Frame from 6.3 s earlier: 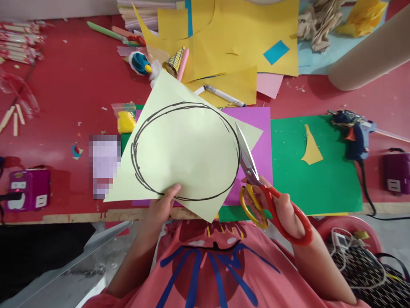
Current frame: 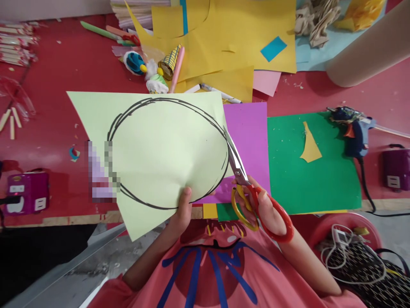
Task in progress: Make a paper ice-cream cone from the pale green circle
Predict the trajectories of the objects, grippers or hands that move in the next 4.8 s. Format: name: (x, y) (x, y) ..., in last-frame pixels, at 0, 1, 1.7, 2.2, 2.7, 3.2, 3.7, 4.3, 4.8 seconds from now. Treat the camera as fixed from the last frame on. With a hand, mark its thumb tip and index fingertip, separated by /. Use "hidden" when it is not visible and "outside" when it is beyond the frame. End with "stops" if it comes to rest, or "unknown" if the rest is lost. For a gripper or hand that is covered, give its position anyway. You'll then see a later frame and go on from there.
pale green paper with black drawn circle: (168, 153) hidden (173, 145) (175, 146) (178, 149) (176, 146) (190, 148) (178, 144) (175, 145)
scissors with red and yellow handles: (250, 190) (258, 187) (256, 186) stops
right hand: (259, 189)/(238, 190) (276, 184)/(255, 202) (266, 189)/(251, 196) (271, 192)/(257, 198) unknown

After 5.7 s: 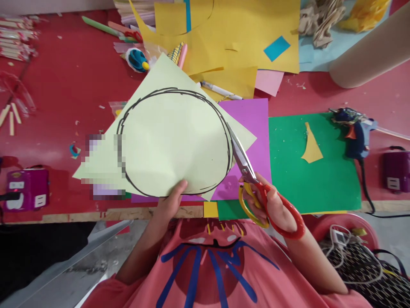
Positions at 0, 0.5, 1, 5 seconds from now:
pale green paper with black drawn circle: (175, 141) (174, 142) (182, 147) (166, 150)
left hand: (182, 188)/(182, 182) (177, 190)/(177, 183) (180, 198)/(183, 189) (188, 187)/(194, 191)
right hand: (271, 188)/(247, 190) (271, 190)/(250, 194) (287, 188)/(255, 200) (266, 189)/(239, 189)

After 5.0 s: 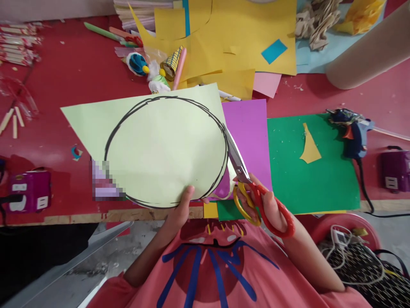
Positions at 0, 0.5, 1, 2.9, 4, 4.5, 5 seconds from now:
left hand: (188, 188)/(194, 192) (190, 189)/(191, 190) (181, 187)/(181, 183) (189, 190)/(187, 186) (182, 182)/(186, 186) (182, 186)/(179, 180) (184, 189)/(180, 184)
right hand: (264, 190)/(239, 189) (269, 185)/(235, 181) (265, 191)/(238, 182) unknown

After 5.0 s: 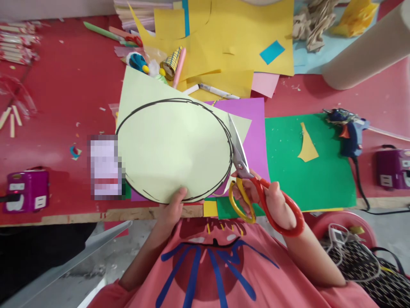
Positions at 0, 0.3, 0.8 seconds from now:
left hand: (184, 188)/(180, 183) (176, 185)/(175, 182) (180, 187)/(177, 182)

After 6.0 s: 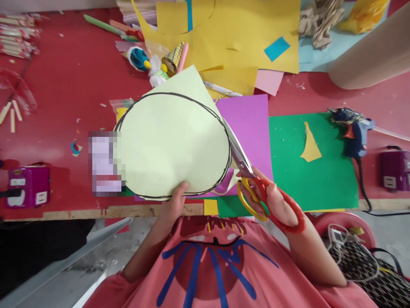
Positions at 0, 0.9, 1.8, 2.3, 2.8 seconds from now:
left hand: (184, 192)/(179, 184) (168, 174)/(177, 169) (188, 185)/(187, 180) (188, 187)/(187, 185) (188, 188)/(188, 185)
right hand: (270, 181)/(244, 185) (263, 184)/(239, 179) (265, 186)/(244, 194) (274, 188)/(240, 192) (263, 182)/(242, 191)

